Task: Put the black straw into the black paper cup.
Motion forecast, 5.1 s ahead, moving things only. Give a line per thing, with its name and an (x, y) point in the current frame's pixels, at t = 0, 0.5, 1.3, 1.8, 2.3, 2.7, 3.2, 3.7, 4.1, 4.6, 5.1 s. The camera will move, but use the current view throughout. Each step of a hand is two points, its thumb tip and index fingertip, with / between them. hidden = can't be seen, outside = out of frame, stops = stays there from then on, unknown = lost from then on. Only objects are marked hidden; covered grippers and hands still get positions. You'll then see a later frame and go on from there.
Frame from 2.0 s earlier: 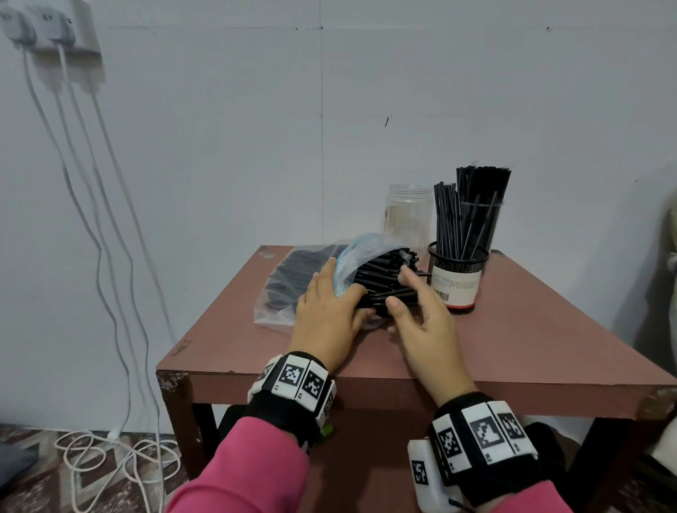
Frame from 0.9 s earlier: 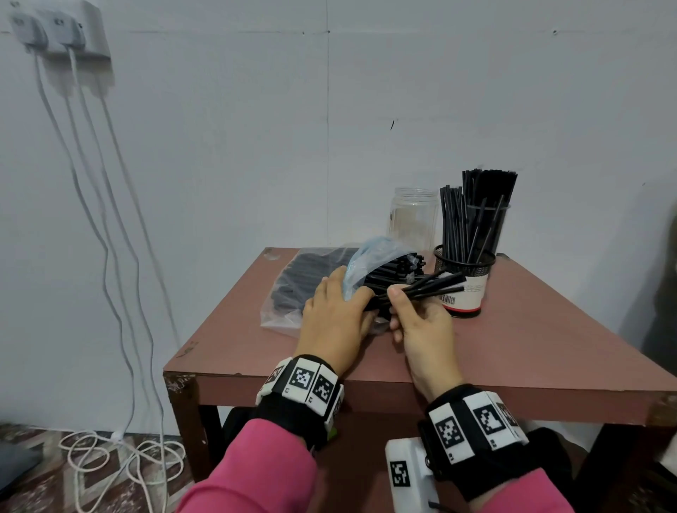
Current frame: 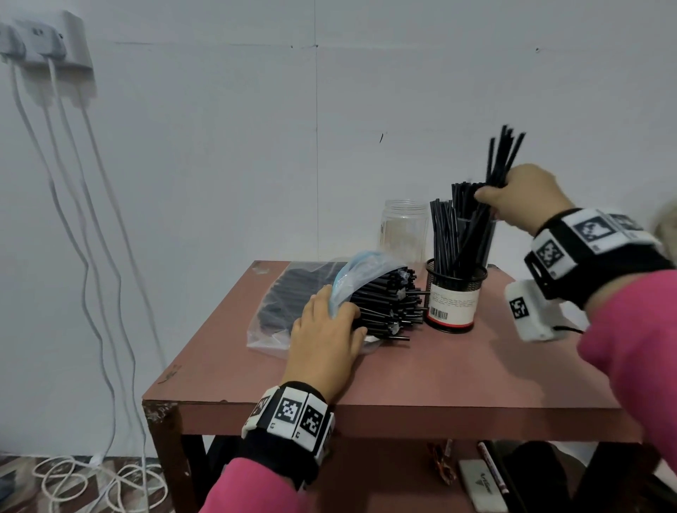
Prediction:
bunch of black straws: (488, 199) (465, 240) hidden hidden hidden hidden hidden hidden hidden hidden hidden
bunch of black straws: hidden hidden hidden hidden hidden hidden hidden (386, 320) (387, 324) (393, 320) (401, 321)
left hand: (364, 327)/(354, 316) (364, 326)/(353, 316) (360, 323)/(357, 295) (366, 331)/(371, 329) (376, 340)/(375, 309) (374, 335)/(357, 311) (373, 335)/(363, 318) (363, 330)/(357, 312) (367, 332)/(359, 313) (363, 326)/(356, 314) (363, 335)/(360, 314)
right hand: (475, 190)/(488, 204) (452, 243)/(474, 239) (374, 330)/(383, 328) (381, 325)/(382, 320) (398, 319)/(401, 317) (399, 322)/(399, 319) (401, 321)/(401, 317) (386, 319)/(417, 289) (386, 323)/(389, 310) (368, 315)/(374, 309) (384, 309)/(380, 316)

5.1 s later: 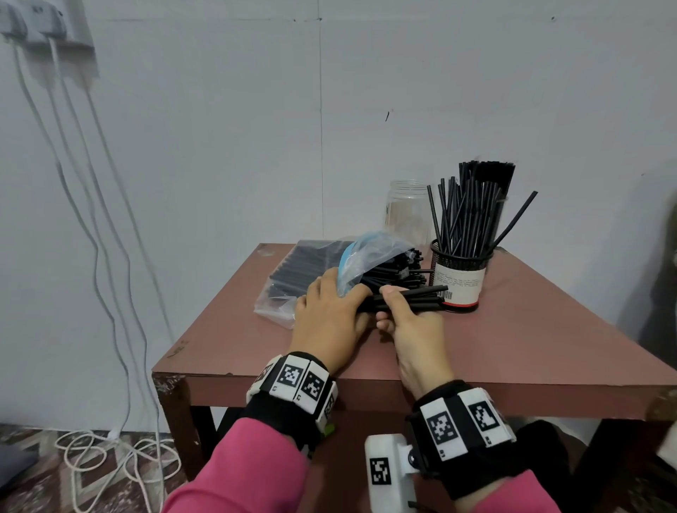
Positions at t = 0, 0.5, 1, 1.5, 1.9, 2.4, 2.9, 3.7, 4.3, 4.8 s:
bunch of black straws: (404, 299) (436, 285) (550, 165) (474, 215) (469, 218) hidden hidden hidden hidden hidden
clear plastic bag of black straws: (334, 276) (331, 277) (332, 277) (331, 277) (332, 277) (337, 277) (332, 286) stops
left hand: (367, 313)/(364, 293) (370, 309)/(357, 287) (376, 313)/(357, 270) (375, 312)/(357, 269) (376, 312)/(357, 269) (373, 292)/(365, 263) (368, 299)/(388, 242) (381, 304)/(365, 252) (386, 313)/(382, 263) (384, 313)/(375, 266)
right hand: (388, 287)/(384, 294) (443, 268)/(432, 281) (549, 140)/(543, 161) (453, 216)/(466, 222) (448, 203)/(470, 192) (385, 305)/(402, 289) (403, 311)/(399, 302) (387, 294)/(392, 270) (407, 286)/(406, 276) (419, 283)/(413, 276)

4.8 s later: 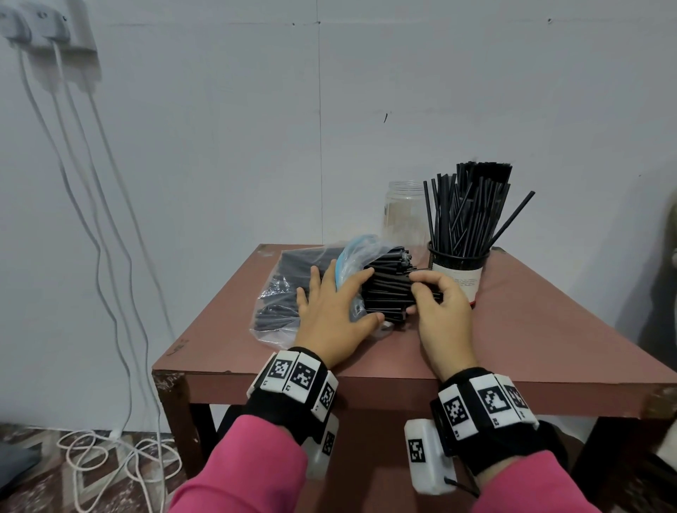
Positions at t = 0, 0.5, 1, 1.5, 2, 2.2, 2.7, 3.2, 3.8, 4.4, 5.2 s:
bunch of black straws: (397, 289) (405, 286) (398, 289) (405, 287) (421, 280) (437, 275) (476, 258) (556, 157) (473, 198) (472, 210) hidden
left hand: (381, 312)/(372, 266) (384, 305)/(370, 262) (373, 296)/(371, 267) stops
right hand: (416, 282)/(409, 276) (417, 281)/(423, 271) (388, 299)/(402, 267) (398, 280)/(390, 272) (415, 264)/(407, 278) (439, 260)/(429, 270) (490, 237)/(486, 244) (559, 132)/(553, 145) (458, 206)/(469, 203) (484, 183)/(489, 161) (486, 144)/(477, 132)

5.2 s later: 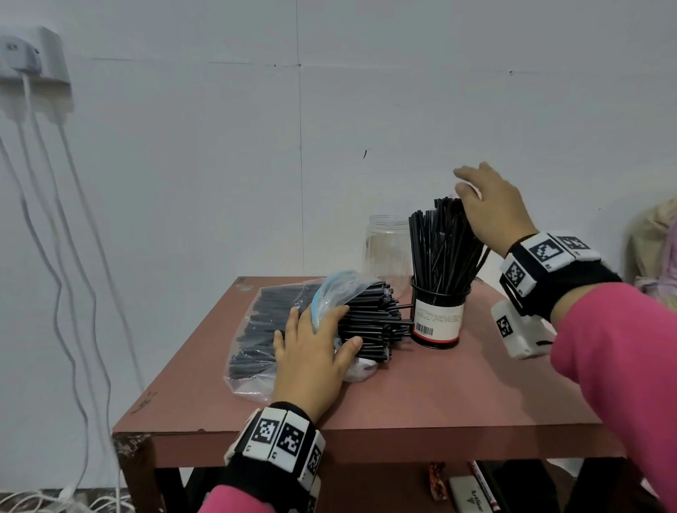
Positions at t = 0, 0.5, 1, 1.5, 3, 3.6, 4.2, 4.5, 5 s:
bunch of black straws: hidden hidden hidden hidden (385, 333) (391, 331) (400, 317) (410, 311) (423, 313)
left hand: (357, 332)/(345, 302) (357, 333)/(342, 297) (365, 354)/(339, 288) (365, 350)/(339, 290) (353, 337)/(350, 313) (352, 335)/(349, 313) (350, 330)/(347, 312) (350, 330)/(344, 302) (345, 329)/(349, 303)
right hand: (463, 185)/(454, 173) (404, 320)/(400, 298) (354, 344)/(355, 316) (363, 340)/(367, 314) (378, 327)/(389, 324) (394, 315)/(404, 328) (383, 322)/(388, 303) (406, 307)/(403, 302) (430, 293)/(428, 301)

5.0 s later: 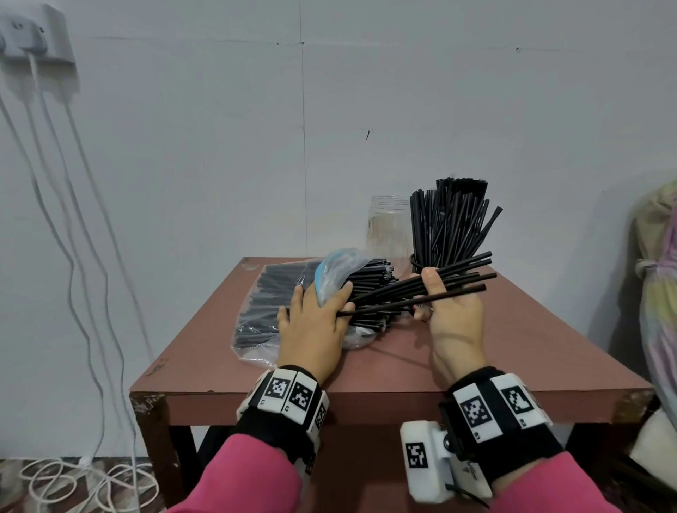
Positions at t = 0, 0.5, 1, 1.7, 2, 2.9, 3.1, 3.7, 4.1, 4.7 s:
bunch of black straws: (421, 288) (421, 286) (457, 251) (449, 210) (448, 225) hidden hidden hidden hidden hidden
left hand: (346, 303)/(350, 279) (338, 306)/(341, 281) (347, 304)/(339, 276) (347, 304)/(339, 277) (347, 304)/(339, 277) (344, 303)/(337, 274) (343, 307)/(351, 284) (363, 318)/(360, 294) (360, 313)/(355, 299) (358, 315)/(352, 293)
right hand: (428, 269)/(426, 276) (410, 290)/(403, 275) (447, 246)/(445, 246) (437, 213)/(449, 207) (428, 207)/(454, 186) (361, 329)/(363, 306) (358, 325)/(356, 305) (388, 313)/(387, 307) (392, 309)/(396, 292) (415, 297)/(423, 282)

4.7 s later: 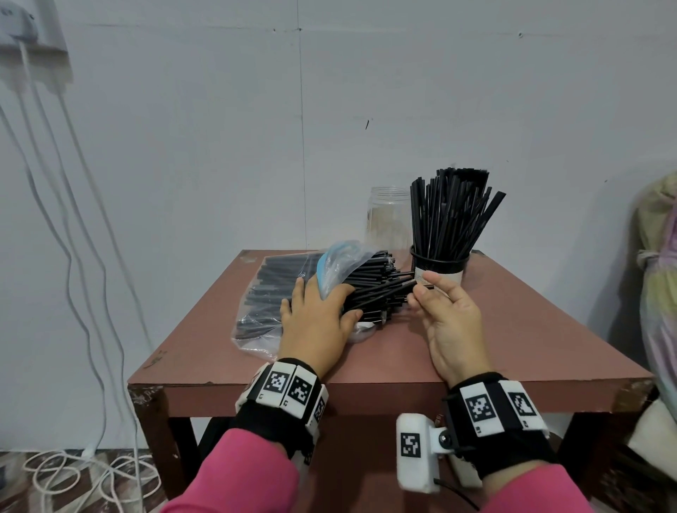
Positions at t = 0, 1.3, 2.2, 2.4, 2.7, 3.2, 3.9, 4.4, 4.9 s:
bunch of black straws: (385, 293) (398, 292) (383, 300) (388, 298) (391, 298) (397, 291) (512, 166) (452, 215) hidden
right hand: (415, 288)/(423, 273) (395, 296)/(398, 285) (409, 276)/(381, 289) (396, 286)/(382, 283) (380, 299)/(377, 288) (394, 287)/(390, 279) (516, 143)/(512, 149) (422, 225)/(440, 227) (432, 213)/(431, 216)

